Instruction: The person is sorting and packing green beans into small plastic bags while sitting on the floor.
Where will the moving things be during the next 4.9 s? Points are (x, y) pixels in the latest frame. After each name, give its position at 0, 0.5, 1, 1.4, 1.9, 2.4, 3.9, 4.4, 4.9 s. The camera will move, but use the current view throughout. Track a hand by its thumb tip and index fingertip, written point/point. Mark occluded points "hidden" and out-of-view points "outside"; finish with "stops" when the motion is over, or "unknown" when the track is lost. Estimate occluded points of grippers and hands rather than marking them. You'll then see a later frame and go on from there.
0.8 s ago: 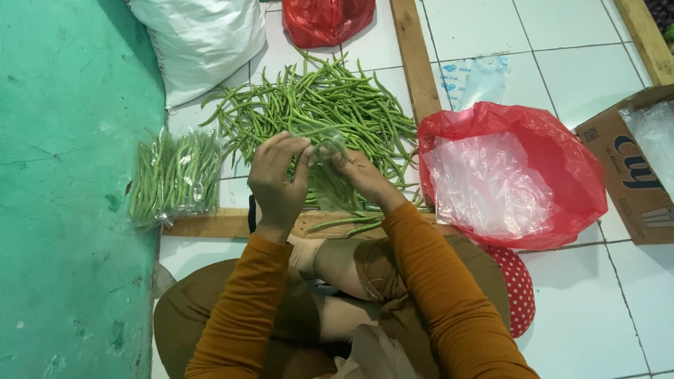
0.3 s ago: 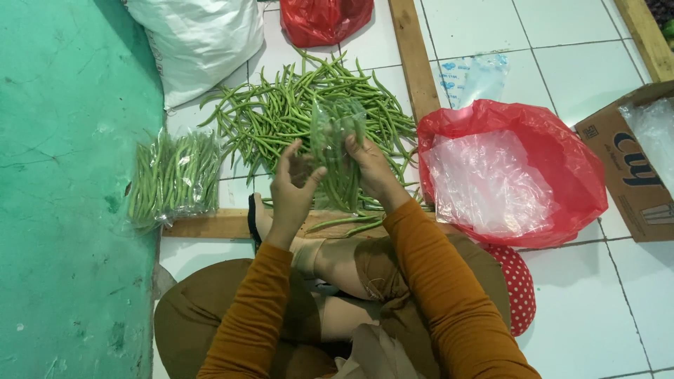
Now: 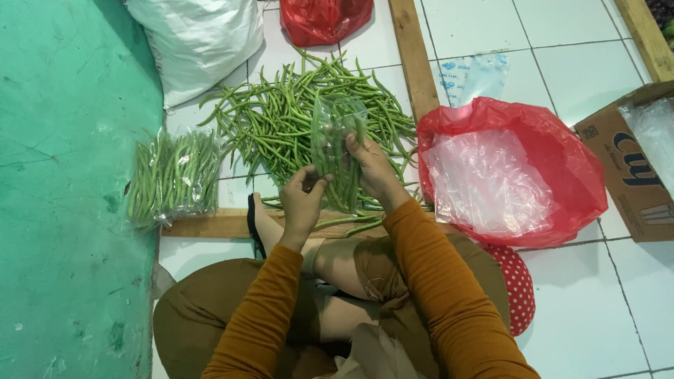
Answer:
clear bag filled with green beans: (338, 154) (334, 157) (327, 176) (309, 174) (201, 164) (154, 181) (163, 179) stops
left hand: (329, 177)/(321, 172) (339, 176)/(331, 172) (322, 200)/(314, 195) (295, 222)/(291, 221) (164, 201)/(139, 212) (148, 207)/(111, 217) (294, 184)/(294, 170) (435, 195)/(443, 171) (450, 204)/(451, 180)
right hand: (349, 130)/(337, 144) (345, 133)/(330, 141) (317, 173)/(312, 160) (301, 170)/(295, 158) (188, 150)/(194, 140) (132, 165)/(151, 153) (428, 152)/(435, 132) (467, 184)/(485, 165) (457, 190)/(474, 170)

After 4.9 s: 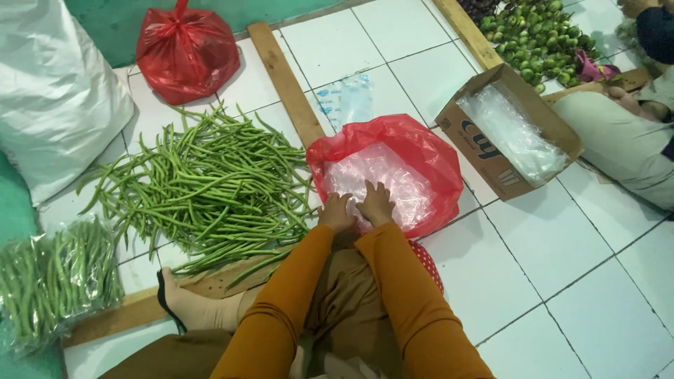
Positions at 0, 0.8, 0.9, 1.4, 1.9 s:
empty clear plastic bag: (353, 195) (346, 193) (337, 194) (245, 229) (234, 249)
left hand: (356, 217)/(352, 194) (349, 210)/(338, 193) (336, 205)/(321, 191) (212, 223)/(220, 218) (220, 241)/(209, 231)
right hand: (356, 204)/(366, 181) (358, 182)/(355, 181) (346, 181)/(344, 180) (269, 219)/(261, 213) (220, 247)/(221, 241)

